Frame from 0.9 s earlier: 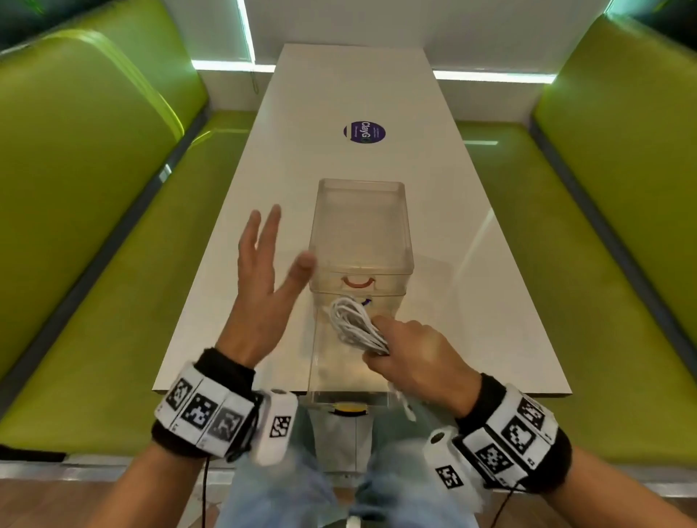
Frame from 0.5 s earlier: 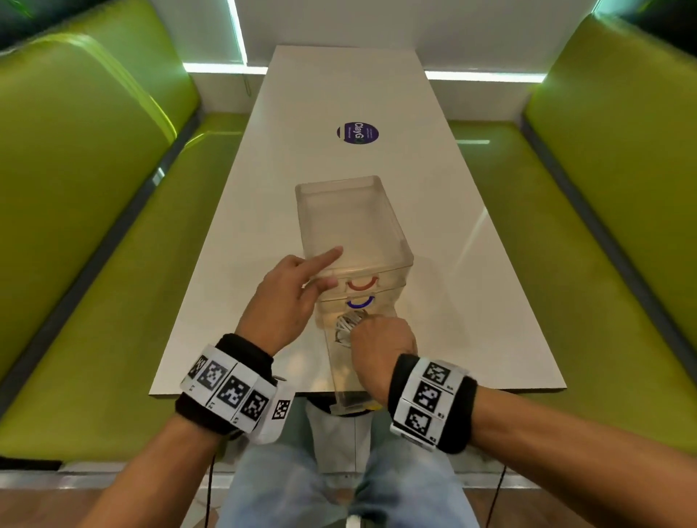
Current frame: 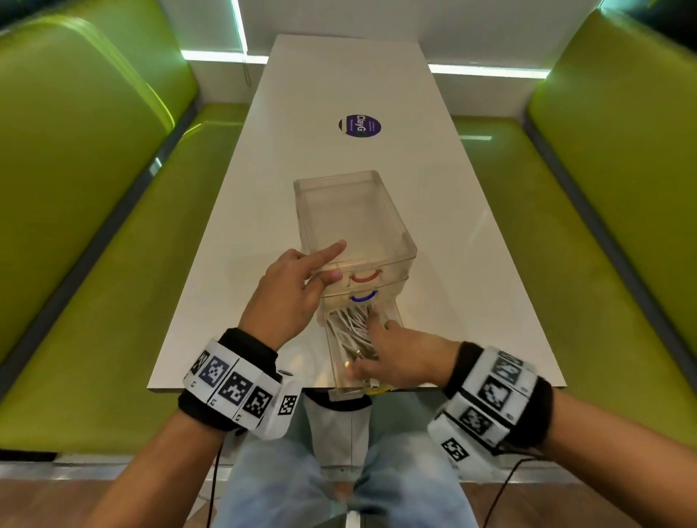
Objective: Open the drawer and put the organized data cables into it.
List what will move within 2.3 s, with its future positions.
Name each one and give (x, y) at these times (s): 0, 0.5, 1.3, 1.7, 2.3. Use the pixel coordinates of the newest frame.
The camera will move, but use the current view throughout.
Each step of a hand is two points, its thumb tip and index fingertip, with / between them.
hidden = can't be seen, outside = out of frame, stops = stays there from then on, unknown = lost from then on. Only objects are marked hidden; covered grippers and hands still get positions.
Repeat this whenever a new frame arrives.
coiled white data cables: (353, 332) (354, 332) (341, 331) (334, 323) (348, 321)
clear drawer with yellow handle: (357, 357) (358, 353) (347, 337) (342, 323) (350, 329)
right hand: (339, 371)/(368, 302) (360, 362)/(350, 331) (366, 349)/(354, 336) (365, 335)/(349, 333) (363, 349)/(355, 347)

